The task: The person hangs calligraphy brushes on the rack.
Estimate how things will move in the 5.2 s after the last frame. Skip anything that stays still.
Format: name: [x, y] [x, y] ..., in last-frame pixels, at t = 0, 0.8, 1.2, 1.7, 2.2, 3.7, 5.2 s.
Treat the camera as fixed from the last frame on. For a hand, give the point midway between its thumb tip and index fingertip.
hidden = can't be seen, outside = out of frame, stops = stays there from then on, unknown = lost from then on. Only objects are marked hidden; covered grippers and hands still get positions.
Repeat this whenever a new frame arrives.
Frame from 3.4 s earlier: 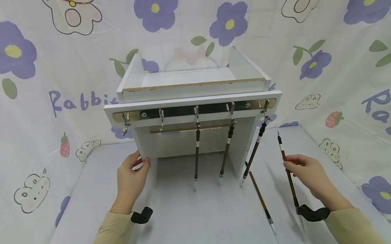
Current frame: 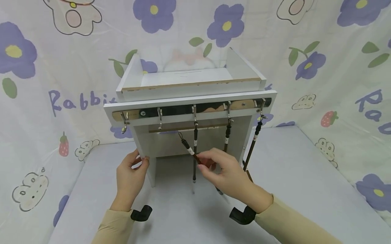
brown calligraphy brush: [203, 167] [188, 162] [189, 161] [189, 161] [174, 163] [168, 161] [168, 161]
brown calligraphy brush: [250, 179] [250, 179] [250, 179] [250, 179] [250, 179] hidden [258, 195]
right hand: [201, 160] [186, 155] [187, 155] [187, 156] [176, 156] [220, 167] [252, 181]

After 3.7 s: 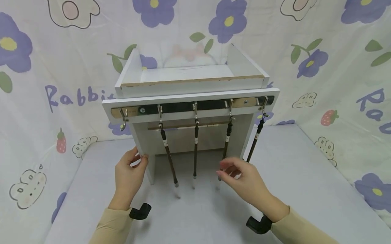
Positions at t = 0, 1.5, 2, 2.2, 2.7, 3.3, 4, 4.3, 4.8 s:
brown calligraphy brush: hidden [258, 194] [258, 192] [258, 192] [267, 187] [273, 167] [269, 155] [257, 156] [243, 159]
right hand: [220, 166] [251, 179] [251, 176] [252, 176] [259, 169] [267, 153] [263, 152] [252, 154] [239, 157]

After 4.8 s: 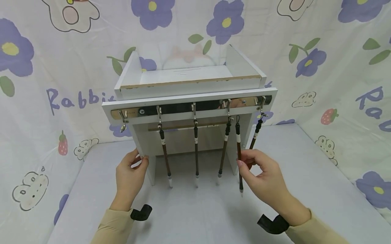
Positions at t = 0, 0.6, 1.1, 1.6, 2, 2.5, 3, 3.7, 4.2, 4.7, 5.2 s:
brown calligraphy brush: [239, 157] [220, 162] [201, 163] [183, 163] [166, 163] [158, 163] [157, 163] [158, 163] [159, 162] [153, 163] [142, 163]
right hand: [238, 157] [221, 161] [203, 161] [185, 160] [170, 160] [161, 159] [161, 160] [161, 158] [163, 159] [160, 160] [160, 162]

